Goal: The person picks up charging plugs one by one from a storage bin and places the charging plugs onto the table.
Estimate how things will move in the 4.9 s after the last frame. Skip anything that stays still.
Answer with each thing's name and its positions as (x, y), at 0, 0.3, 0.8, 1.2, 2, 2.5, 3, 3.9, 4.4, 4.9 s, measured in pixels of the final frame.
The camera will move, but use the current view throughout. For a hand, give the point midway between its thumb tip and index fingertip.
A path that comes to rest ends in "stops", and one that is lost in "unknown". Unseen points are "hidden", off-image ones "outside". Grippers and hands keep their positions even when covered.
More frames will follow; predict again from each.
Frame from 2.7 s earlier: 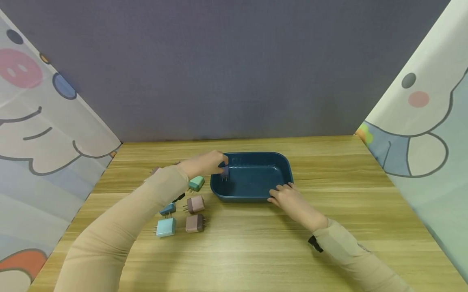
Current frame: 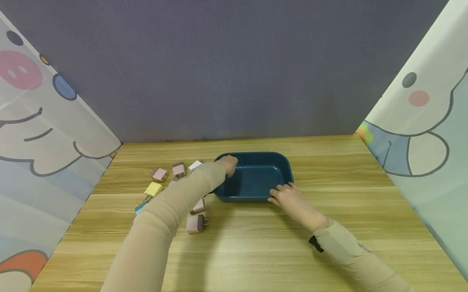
dark purple charging plug: hidden hidden hidden hidden (224, 173) (223, 169) (216, 169) (205, 167) (188, 170) (176, 175)
left hand: (231, 174) (229, 175) (231, 175) (232, 174) (229, 175) (229, 170) (221, 169) (201, 169) (185, 174) (172, 180)

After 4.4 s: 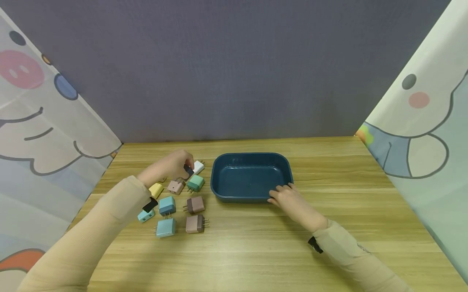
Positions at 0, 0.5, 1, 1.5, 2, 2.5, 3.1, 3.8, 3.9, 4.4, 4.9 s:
dark purple charging plug: (188, 170) (176, 175) (166, 184) (159, 193) (151, 205) (146, 215) (145, 221) (147, 223) stops
left hand: (184, 174) (172, 180) (163, 189) (155, 200) (147, 212) (141, 222) (140, 229) (141, 233) stops

